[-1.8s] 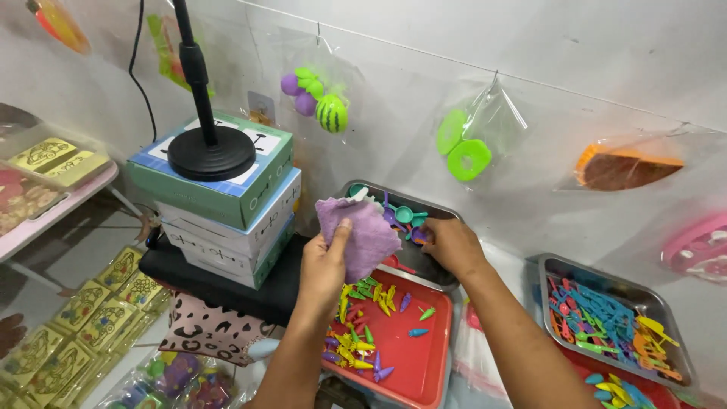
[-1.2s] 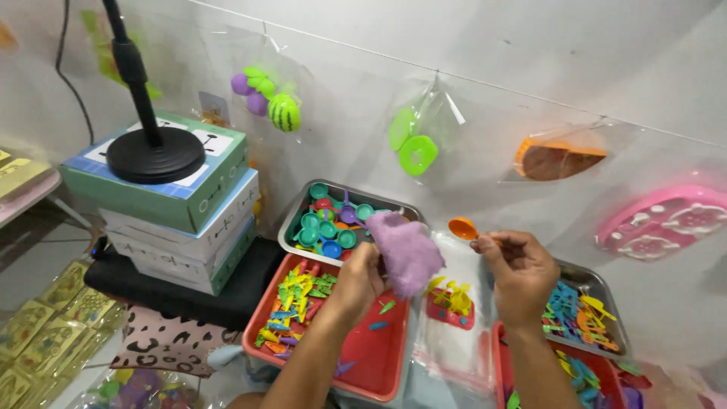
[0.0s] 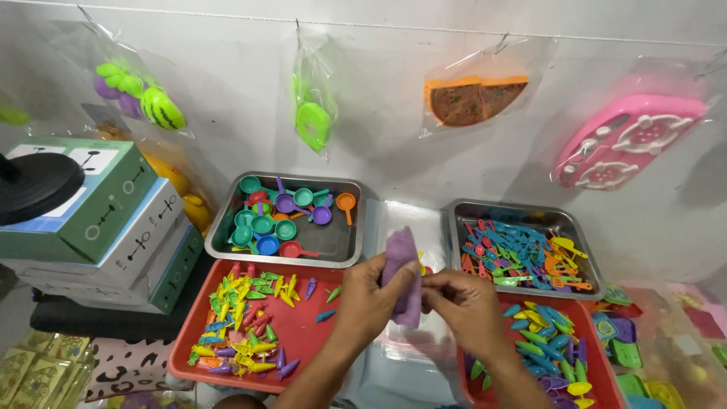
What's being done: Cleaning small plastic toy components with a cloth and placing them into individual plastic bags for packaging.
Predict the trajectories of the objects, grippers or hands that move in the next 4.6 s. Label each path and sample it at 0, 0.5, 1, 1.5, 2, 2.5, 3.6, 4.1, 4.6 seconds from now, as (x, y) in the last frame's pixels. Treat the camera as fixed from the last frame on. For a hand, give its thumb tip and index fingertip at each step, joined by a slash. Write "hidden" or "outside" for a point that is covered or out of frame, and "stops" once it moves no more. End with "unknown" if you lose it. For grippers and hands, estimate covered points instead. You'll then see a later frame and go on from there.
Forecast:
purple cleaning cloth: (402, 273) (386, 269) (396, 269) (379, 258) (403, 261) (418, 280) (292, 219) (212, 227) (193, 227)
orange toy frying pan: hidden hidden hidden (410, 269) (423, 251) (441, 255) (467, 254) (414, 305) (420, 308)
left hand: (420, 281)/(422, 274) (395, 263)/(389, 285) (406, 263)/(399, 285) (368, 245)/(390, 260) (408, 270)/(407, 270) (418, 293)/(421, 296) (264, 210)/(297, 206) (219, 233)/(214, 228) (179, 230)/(189, 225)
right hand: (435, 284)/(432, 273) (401, 297)/(398, 288) (416, 289)/(414, 278) (424, 280)/(416, 270) (419, 287)/(429, 252) (439, 272)/(435, 260) (461, 265)/(466, 251) (413, 321)/(417, 305) (312, 305)/(306, 295)

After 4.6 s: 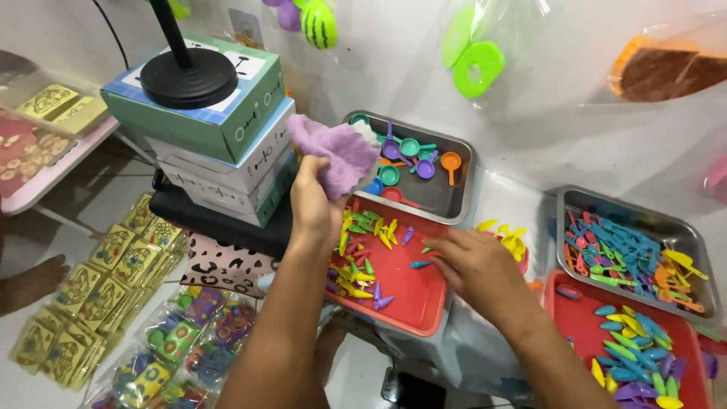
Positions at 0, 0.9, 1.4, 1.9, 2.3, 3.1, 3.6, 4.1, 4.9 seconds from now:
purple cleaning cloth: (336, 153) (437, 192) (523, 223) (532, 241) (524, 240) (491, 211) (535, 243) (543, 268) (551, 262)
joined pair of yellow toy vegetables: hidden (476, 203) hidden hidden hidden (552, 241) (552, 237) hidden hidden
left hand: (327, 152)/(330, 150) (425, 209)/(440, 213) (519, 235)/(521, 228) (534, 252)/(536, 230) (530, 250)/(529, 235) (472, 211)/(487, 204) (537, 247)/(542, 236) (545, 266)/(545, 251) (562, 258)/(539, 267)
right hand: (430, 258)/(425, 247) (487, 225)/(482, 220) (528, 251)/(526, 239) (549, 253)/(557, 245) (541, 258)/(548, 246) (559, 255)/(572, 236) (546, 262)/(560, 234) (551, 263)/(562, 247) (557, 251)/(583, 250)

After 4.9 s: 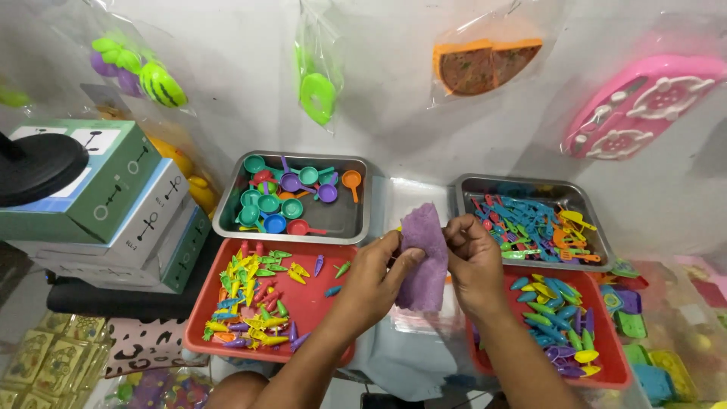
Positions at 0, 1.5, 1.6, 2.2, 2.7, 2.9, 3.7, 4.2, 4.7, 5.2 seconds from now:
purple cleaning cloth: (423, 258) (569, 231) (603, 231) (609, 236) (502, 244) (461, 239) (445, 250) (458, 229) (443, 240) (439, 239)
joined pair of green toy vegetables: (489, 339) (489, 339) (489, 339) (498, 337) (491, 260) (454, 247) (415, 260) (409, 232) (420, 252) (420, 243)
left hand: (420, 254)/(407, 266) (428, 254)/(426, 228) (437, 273)/(441, 254) (488, 318)/(483, 306) (473, 261)/(477, 250) (448, 255)/(447, 248) (417, 271)/(426, 255) (400, 244)/(400, 233) (421, 262)/(423, 247) (417, 253)/(423, 240)
right hand: (433, 244)/(453, 238) (620, 213)/(599, 210) (655, 222)/(637, 218) (628, 226)/(627, 230) (518, 254)/(514, 230) (521, 236)/(478, 232) (434, 267)/(430, 240) (470, 241)/(461, 225) (440, 258)/(443, 225) (440, 250)/(436, 234)

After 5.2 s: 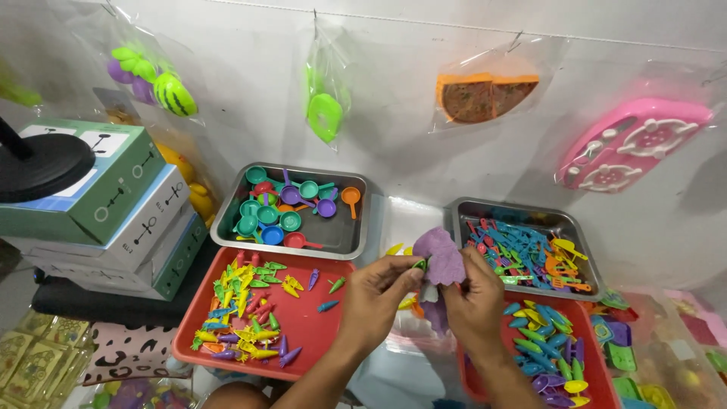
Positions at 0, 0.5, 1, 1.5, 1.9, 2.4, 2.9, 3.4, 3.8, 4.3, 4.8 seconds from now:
purple cleaning cloth: (440, 264) (444, 258) (443, 266) (471, 256) (507, 256) (446, 279) (494, 233) (462, 225) stops
joined pair of green toy vegetables: (420, 266) (416, 266) (422, 264) (416, 263) (407, 273) (398, 283) (390, 291) stops
left hand: (417, 276)/(423, 264) (419, 279)/(423, 267) (421, 283)/(424, 268) (419, 282)/(410, 264) (386, 283)/(394, 275) (443, 287)/(431, 266) (396, 297)/(403, 276) (405, 344)/(402, 339) (401, 343)/(398, 338) (402, 331)/(399, 329) (398, 326)/(397, 324)
right hand: (440, 275)/(437, 259) (440, 265)/(444, 274) (443, 271)/(439, 263) (481, 252)/(474, 241) (540, 236)/(521, 245) (469, 272)/(464, 269) (496, 232)/(515, 209) (422, 320)/(415, 271) (431, 314)/(424, 286) (438, 316)/(438, 302) (412, 321)/(407, 304)

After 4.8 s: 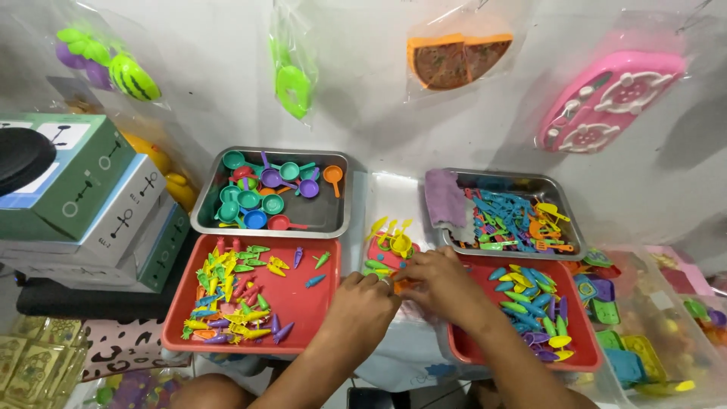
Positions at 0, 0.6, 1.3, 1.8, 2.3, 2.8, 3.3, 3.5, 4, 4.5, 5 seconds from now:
orange toy frying pan: (401, 287) (398, 267) hidden hidden hidden hidden (406, 281) stops
clear plastic bag: hidden (410, 307) (404, 308) (390, 303) (324, 239) (395, 260) (393, 268) (391, 268) (407, 273) (395, 261) (378, 262)
left hand: (387, 303)/(387, 301) (388, 311)/(386, 312) (393, 320)/(387, 324) (378, 318)/(375, 316) (295, 237)/(293, 232) (383, 247)/(391, 237) (382, 240)/(391, 233) (375, 236)/(385, 231) (398, 275)/(412, 235) (380, 235)/(390, 231) (359, 225)/(368, 220)
right hand: (402, 297)/(396, 281) (400, 282)/(400, 279) (389, 291)/(384, 280) (394, 280)/(391, 272) (398, 278)/(396, 265) (408, 280)/(401, 260) (433, 251)/(431, 244) (434, 237)/(441, 208) (419, 252)/(420, 224) (410, 264)/(411, 238) (403, 273)/(401, 256)

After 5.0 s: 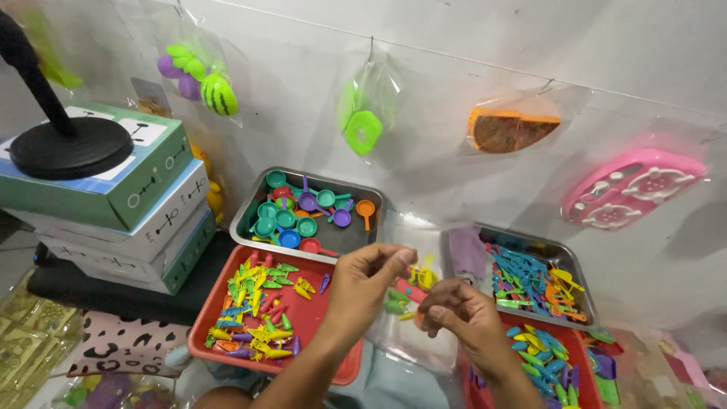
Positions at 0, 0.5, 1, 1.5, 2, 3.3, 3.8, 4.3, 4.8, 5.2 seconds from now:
clear plastic bag: (413, 298) (359, 258) (353, 258) (361, 266) (390, 268) (464, 313) (459, 312) (458, 312) (454, 311) (454, 307)
red toy stove with green burners: (413, 291) (413, 291) (418, 287) (437, 285) (476, 259) (497, 262) (487, 270) (478, 279) (463, 285) (461, 283)
yellow toy utensil set: (421, 274) (421, 274) (416, 273) (398, 254) stops
left hand: (407, 259)/(414, 256) (342, 219)/(355, 221) (330, 216)/(343, 216) (346, 222)/(358, 222) (387, 240)/(395, 243) (451, 303)/(452, 287) (450, 299)/(451, 284) (450, 300)/(453, 290) (446, 294)/(453, 283) (446, 292)/(450, 286)
right hand: (433, 312)/(432, 296) (429, 307)/(434, 257) (419, 308)/(430, 246) (447, 306)/(435, 243) (466, 291)/(482, 236) (511, 285)/(526, 256) (501, 285)/(509, 249) (494, 287)/(495, 258) (484, 289)/(474, 265) (459, 298)/(461, 260)

